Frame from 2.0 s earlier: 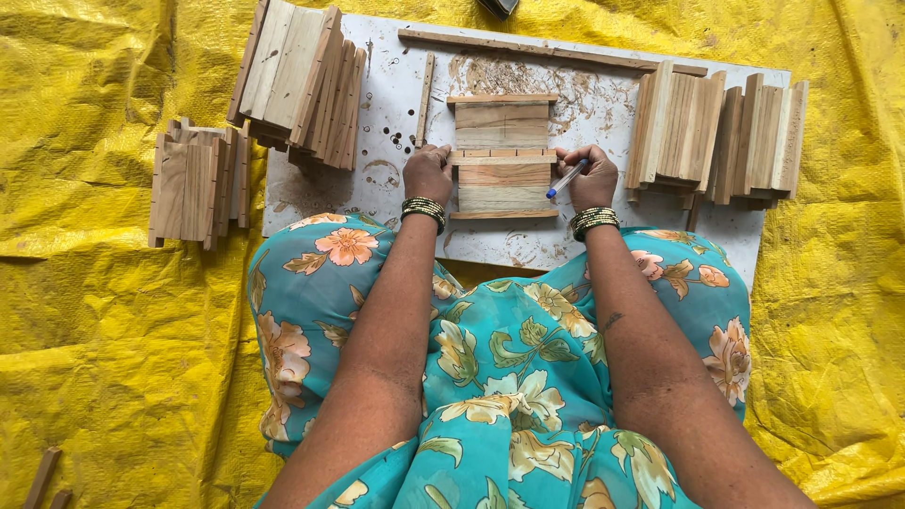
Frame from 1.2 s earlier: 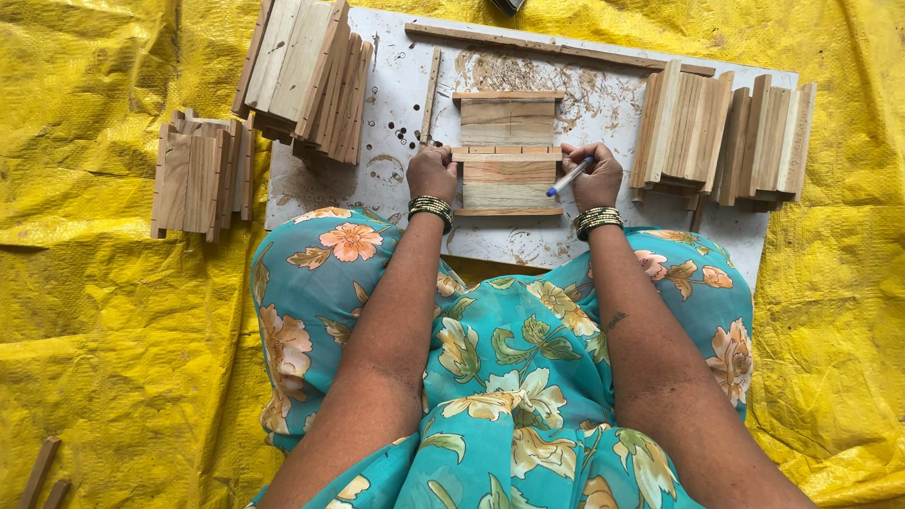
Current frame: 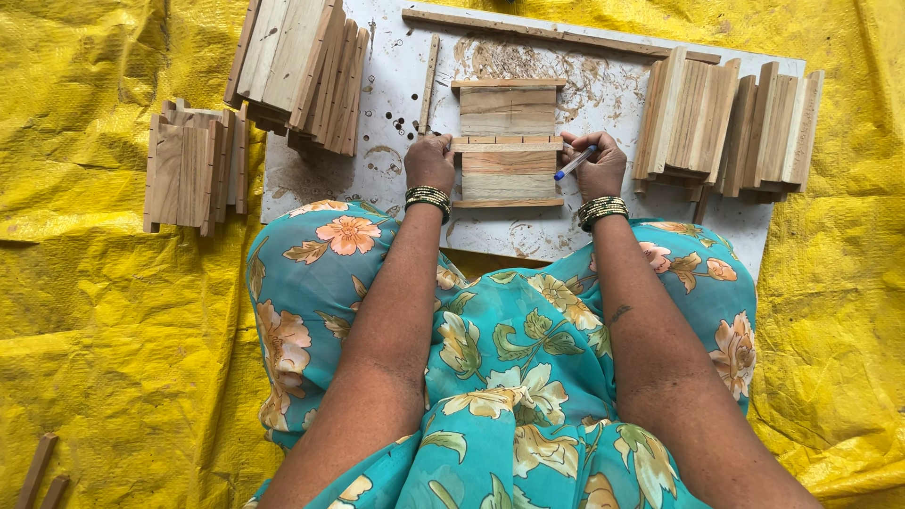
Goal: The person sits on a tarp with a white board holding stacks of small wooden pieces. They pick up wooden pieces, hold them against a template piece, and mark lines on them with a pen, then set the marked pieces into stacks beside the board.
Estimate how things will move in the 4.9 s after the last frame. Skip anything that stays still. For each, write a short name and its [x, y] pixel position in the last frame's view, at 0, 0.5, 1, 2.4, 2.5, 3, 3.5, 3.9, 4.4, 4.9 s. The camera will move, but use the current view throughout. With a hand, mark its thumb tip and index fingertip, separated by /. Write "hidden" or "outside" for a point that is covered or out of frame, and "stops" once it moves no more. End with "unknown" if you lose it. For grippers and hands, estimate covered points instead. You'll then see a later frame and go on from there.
ballpoint pen with blue cap: [575, 161] [611, 154] [619, 171] [594, 181] [593, 182] [592, 183] [593, 183] [592, 183] [591, 183] [612, 183]
left hand: [454, 147]/[452, 128] [457, 155]/[451, 124] [548, 227]/[548, 163] [540, 230]/[552, 168] [541, 230]/[552, 168] [540, 229]/[552, 173] [541, 230]/[552, 173] [542, 231]/[553, 172] [539, 230]/[552, 174] [539, 226]/[549, 150]
right hand: [559, 141]/[572, 137] [602, 133]/[610, 129] [586, 147]/[578, 144] [563, 164]/[568, 158] [563, 164]/[568, 158] [562, 165]/[567, 159] [562, 165]/[568, 158] [562, 165]/[569, 160] [562, 165]/[569, 160] [578, 155]/[584, 154]

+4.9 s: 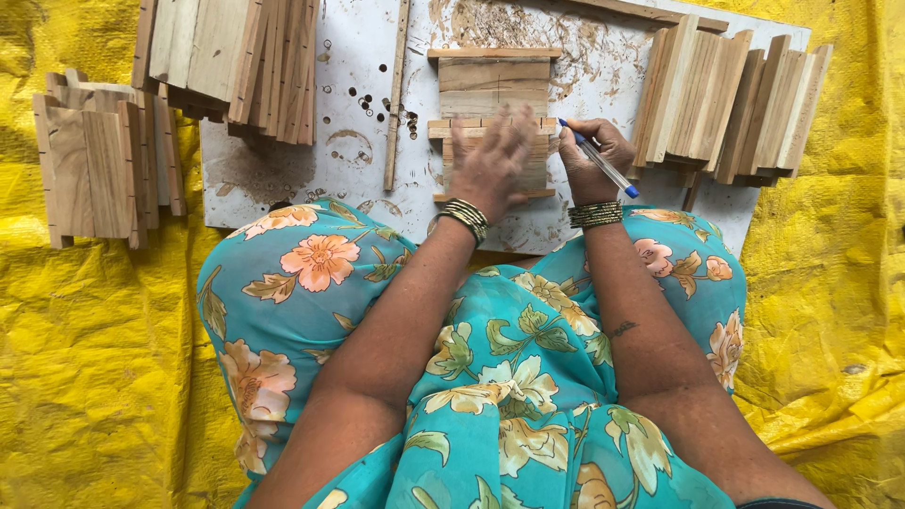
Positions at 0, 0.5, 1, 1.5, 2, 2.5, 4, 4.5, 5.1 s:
ballpoint pen with blue cap: [600, 160] [564, 154] [562, 156] [557, 156] [554, 158] [554, 159] [552, 164] [575, 157] [529, 155]
left hand: [520, 204]/[533, 122] [507, 194]/[508, 118] [506, 201]/[510, 122] [503, 170]/[508, 124] [506, 193]/[508, 125] [502, 173]/[508, 125] [502, 188]/[506, 127] [505, 200]/[505, 120] [477, 150]/[483, 114]
right hand: [564, 129]/[570, 127] [528, 132]/[532, 128] [527, 132]/[532, 129] [520, 133]/[528, 129] [518, 133]/[526, 129] [519, 133]/[528, 130] [517, 136]/[527, 135] [533, 128]/[536, 125] [491, 124]/[498, 120]

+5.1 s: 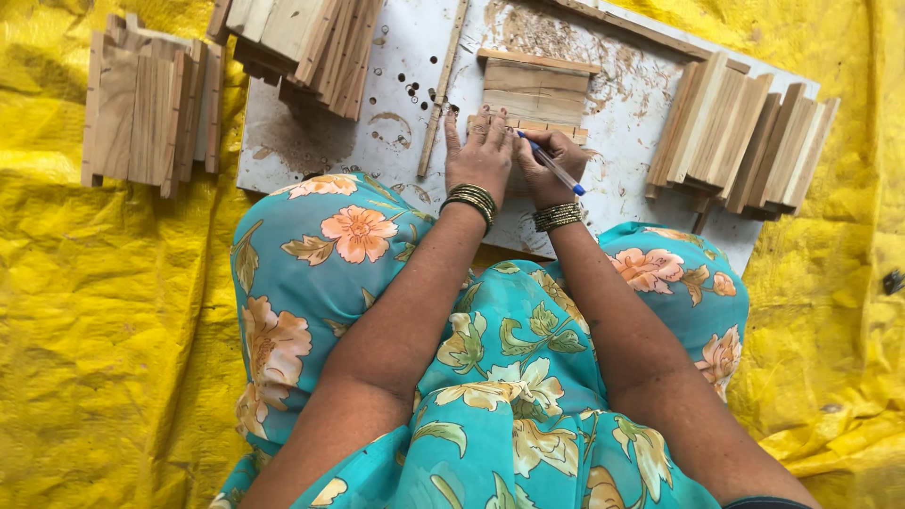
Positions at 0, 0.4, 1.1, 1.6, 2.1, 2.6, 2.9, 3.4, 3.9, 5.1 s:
ballpoint pen with blue cap: [552, 165] [554, 164] [550, 168] [548, 169] [548, 168] [547, 167] [546, 170] [529, 158] stops
left hand: [500, 156]/[509, 123] [505, 152]/[514, 130] [501, 157]/[511, 132] [500, 156]/[510, 130] [499, 156]/[508, 130] [498, 156]/[506, 131] [494, 159]/[506, 132] [464, 146]/[471, 105] [479, 153]/[486, 120] [477, 155]/[484, 119]
right hand: [519, 131]/[526, 129] [521, 132]/[528, 128] [518, 136]/[526, 132] [515, 134]/[524, 132] [515, 134]/[523, 132] [514, 136]/[523, 132] [514, 136]/[522, 136] [497, 126]/[501, 121] [496, 124]/[500, 118] [489, 128]/[498, 126]

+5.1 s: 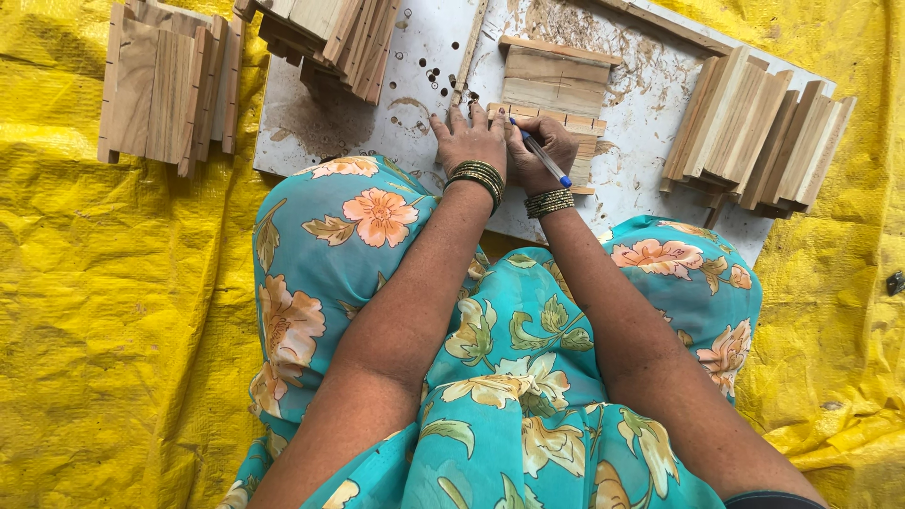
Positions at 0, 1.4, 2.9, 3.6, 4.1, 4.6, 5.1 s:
ballpoint pen with blue cap: [540, 153] [629, 170] [673, 182] [615, 155] [596, 162] [592, 161] [600, 160]
wooden panel with edge strips: [539, 151] [539, 151] [516, 145] [518, 150] [518, 140] stops
left hand: [490, 145]/[498, 109] [482, 145]/[479, 124] [575, 134]/[594, 130] [468, 122]/[466, 108] [472, 142]/[471, 132] [463, 144]/[463, 134] [465, 146]/[465, 135]
right hand: [505, 116]/[515, 115] [610, 131]/[597, 132] [654, 147]/[630, 146] [594, 140]/[581, 139] [572, 137]/[564, 131] [570, 138]/[560, 130] [574, 134]/[568, 128]

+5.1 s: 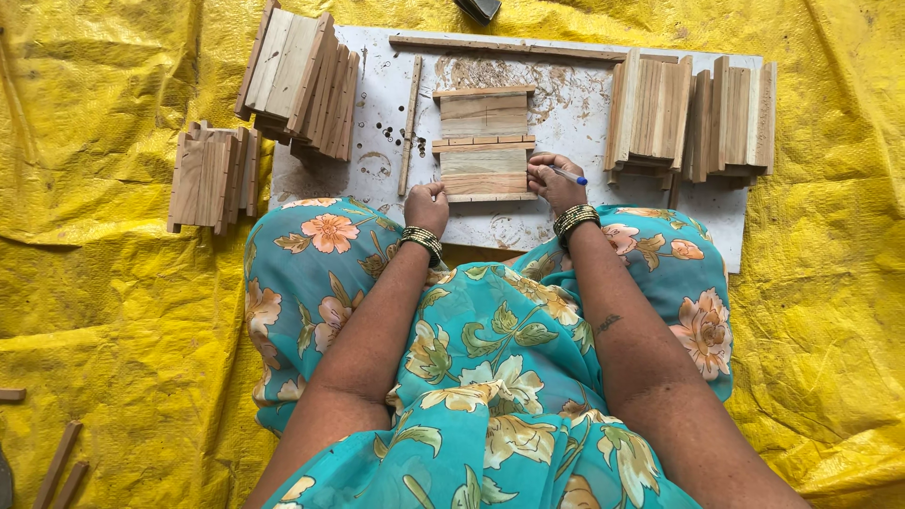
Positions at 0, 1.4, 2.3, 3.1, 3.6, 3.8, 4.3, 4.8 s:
ballpoint pen with blue cap: [564, 174] [570, 171] [575, 170] [565, 169] [584, 167] [589, 171] [575, 173] [579, 178]
left hand: [444, 189]/[445, 181] [449, 188]/[447, 181] [431, 171]/[422, 151] [440, 157]/[443, 142] [467, 165]/[465, 137] [516, 191]/[518, 157] [526, 197]/[533, 160] [527, 194]/[539, 165]
right hand: [532, 157]/[527, 153] [539, 155]/[532, 151] [547, 149]/[547, 141] [537, 153]/[537, 135] [562, 132]/[556, 124] [556, 139]/[549, 132] [542, 160]/[545, 155] [549, 165]/[551, 159]

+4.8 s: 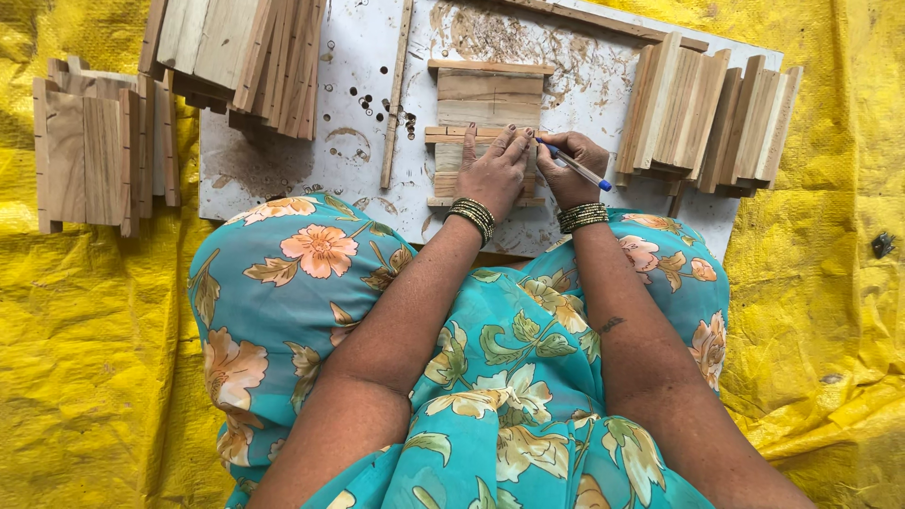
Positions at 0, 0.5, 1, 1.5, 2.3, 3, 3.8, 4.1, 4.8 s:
ballpoint pen with blue cap: [573, 164] [570, 165] [567, 166] [567, 168] [567, 169] [569, 170] [557, 158] [551, 163] [545, 171]
left hand: [514, 175]/[529, 142] [517, 174]/[531, 142] [517, 170]/[530, 143] [516, 170]/[529, 141] [515, 168]/[530, 143] [516, 170]/[528, 147] [496, 147]/[510, 122] [499, 148]/[506, 132] [498, 148]/[506, 131]
right hand: [541, 146]/[545, 139] [541, 147]/[545, 139] [538, 146]/[543, 138] [537, 146]/[543, 138] [537, 146]/[543, 140] [538, 147]/[544, 140] [520, 134]/[521, 127] [516, 141]/[520, 133] [511, 140]/[518, 136]

